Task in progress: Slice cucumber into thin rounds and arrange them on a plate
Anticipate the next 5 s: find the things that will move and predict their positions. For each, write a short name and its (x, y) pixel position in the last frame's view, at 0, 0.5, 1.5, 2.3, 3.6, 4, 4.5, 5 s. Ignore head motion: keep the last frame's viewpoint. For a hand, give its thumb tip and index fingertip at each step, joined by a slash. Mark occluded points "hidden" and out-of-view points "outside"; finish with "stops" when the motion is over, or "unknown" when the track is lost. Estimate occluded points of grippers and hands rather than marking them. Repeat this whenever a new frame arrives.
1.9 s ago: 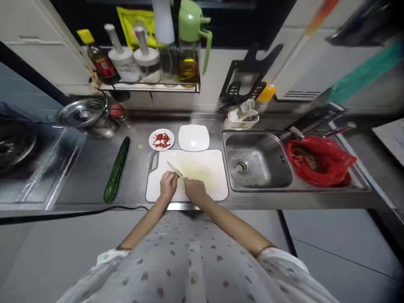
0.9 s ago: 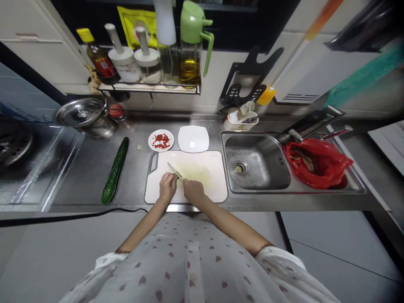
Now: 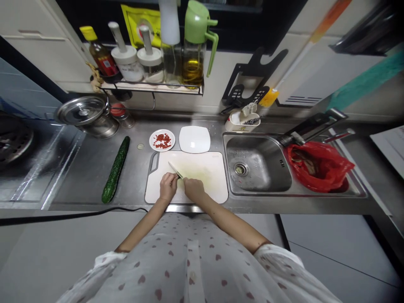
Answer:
kitchen knife with black handle: (181, 175) (180, 175) (183, 178) (188, 184) (205, 182) (206, 185) (206, 184) (211, 183)
thin cucumber slice: hidden hidden hidden hidden (197, 175) (194, 178) (180, 163) (167, 158)
left hand: (176, 177)/(178, 178) (176, 177)/(178, 178) (176, 177)/(178, 177) (176, 177)/(178, 175) (192, 181)/(191, 173) (195, 179)/(195, 173) (183, 164)/(183, 159) (168, 157)/(166, 153)
right hand: (188, 184)/(186, 184) (188, 183)/(185, 183) (189, 185)/(187, 185) (195, 192)/(192, 190) (204, 188)/(206, 178) (205, 189)/(204, 178) (205, 190)/(205, 179) (213, 190)/(214, 181)

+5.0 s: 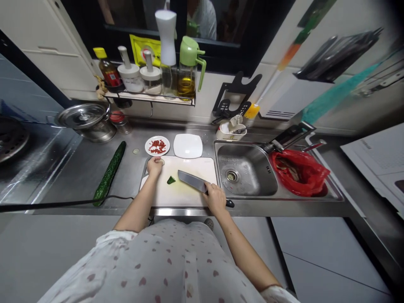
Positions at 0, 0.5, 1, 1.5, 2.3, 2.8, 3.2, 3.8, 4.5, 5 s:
kitchen knife with black handle: (202, 186) (202, 186) (198, 185) (186, 183) (180, 186) (178, 186) (177, 183) (175, 180) stops
left hand: (162, 161)/(161, 158) (157, 161)/(158, 158) (160, 173)/(161, 171) (170, 180)/(172, 179) stops
right hand: (205, 192)/(205, 183) (204, 191)/(205, 183) (201, 189)/(201, 185) (189, 188)/(190, 190) (185, 192)/(185, 191) (187, 194)/(183, 192) (184, 191)/(182, 190) (182, 189)/(180, 188) stops

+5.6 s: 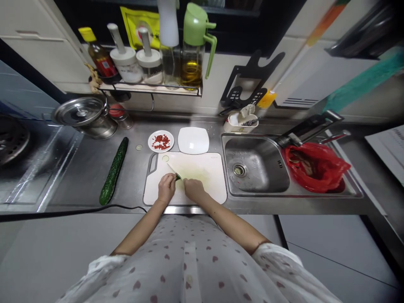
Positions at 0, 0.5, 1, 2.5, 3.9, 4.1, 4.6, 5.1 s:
kitchen knife with black handle: (180, 177) (180, 178) (184, 181) (185, 181) (205, 185) (205, 185) (205, 187) (209, 184)
thin cucumber slice: hidden hidden hidden hidden (197, 178) (196, 178) (194, 181) (174, 162)
left hand: (174, 178)/(177, 179) (174, 178)/(177, 179) (174, 178)/(177, 178) (173, 178)/(176, 176) (166, 174)/(164, 168) (179, 176)/(177, 169) (192, 178)/(193, 177) (172, 161)/(171, 161)
right hand: (189, 186)/(186, 185) (188, 184)/(185, 184) (193, 190)/(190, 189) (192, 190)/(189, 188) (207, 193)/(208, 182) (205, 193)/(207, 181) (204, 193)/(204, 182) (211, 190)/(212, 180)

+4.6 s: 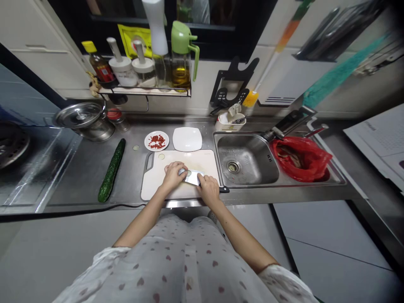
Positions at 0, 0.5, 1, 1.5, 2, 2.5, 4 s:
kitchen knife with black handle: (199, 179) (203, 177) (204, 176) (203, 176) (197, 174) (188, 175) (178, 176)
thin cucumber slice: (188, 173) (169, 158) (164, 156) stops
left hand: (187, 171)/(187, 170) (168, 158)/(166, 158) (161, 157)/(161, 156) (158, 156)/(158, 155) (164, 169)/(165, 168) (170, 172)/(171, 171) (170, 174)/(172, 174)
right hand: (198, 185)/(198, 175) (205, 182)/(205, 173) (206, 181)/(206, 173) (206, 181)/(206, 175) (201, 177)/(200, 175) (191, 179)/(192, 180) (186, 183)/(185, 184)

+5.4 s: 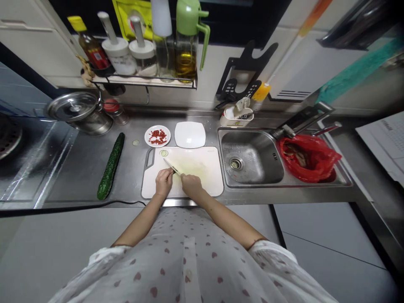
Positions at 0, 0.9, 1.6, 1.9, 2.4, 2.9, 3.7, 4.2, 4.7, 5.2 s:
kitchen knife with black handle: (178, 173) (177, 171) (179, 171) (180, 172) (179, 170) (187, 175) (192, 177) (193, 181) (193, 181) (199, 179)
thin cucumber slice: hidden hidden hidden hidden hidden (182, 169) (181, 168) (181, 172) (174, 163) (135, 142)
left hand: (171, 173)/(174, 172) (171, 172)/(174, 171) (172, 171)/(174, 171) (172, 171)/(174, 171) (171, 172)/(174, 171) (170, 172)/(172, 169) (179, 169)/(172, 161) (178, 167)/(177, 166) (169, 161)/(168, 161) (133, 142)/(129, 141)
right hand: (186, 180)/(184, 180) (186, 178)/(183, 179) (188, 179)/(185, 179) (188, 179)/(185, 179) (186, 177)/(183, 177) (190, 182)/(191, 178) (194, 184)/(191, 173) (195, 187)/(191, 176) (196, 189)/(193, 177) (200, 186)/(201, 177)

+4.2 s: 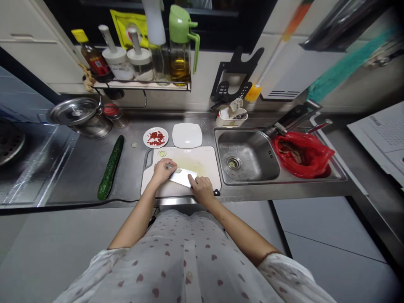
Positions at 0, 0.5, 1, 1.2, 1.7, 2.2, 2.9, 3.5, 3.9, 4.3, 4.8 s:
kitchen knife with black handle: (191, 179) (191, 179) (197, 177) (196, 175) (189, 175) (182, 177) (179, 174) (177, 172) (175, 170) stops
thin cucumber slice: (179, 170) (171, 162) (134, 144) stops
left hand: (175, 166)/(175, 165) (167, 161)/(166, 160) (132, 143)/(128, 143) (132, 142)/(126, 140) (169, 170)/(170, 168) (170, 171)/(172, 170) stops
right hand: (193, 185)/(189, 175) (193, 186)/(191, 175) (198, 184)/(199, 175) (200, 180)/(199, 176) (192, 178)/(193, 180) (187, 180)/(187, 181) (189, 182)/(186, 181) (187, 180)/(184, 180) (184, 178)/(181, 179) stops

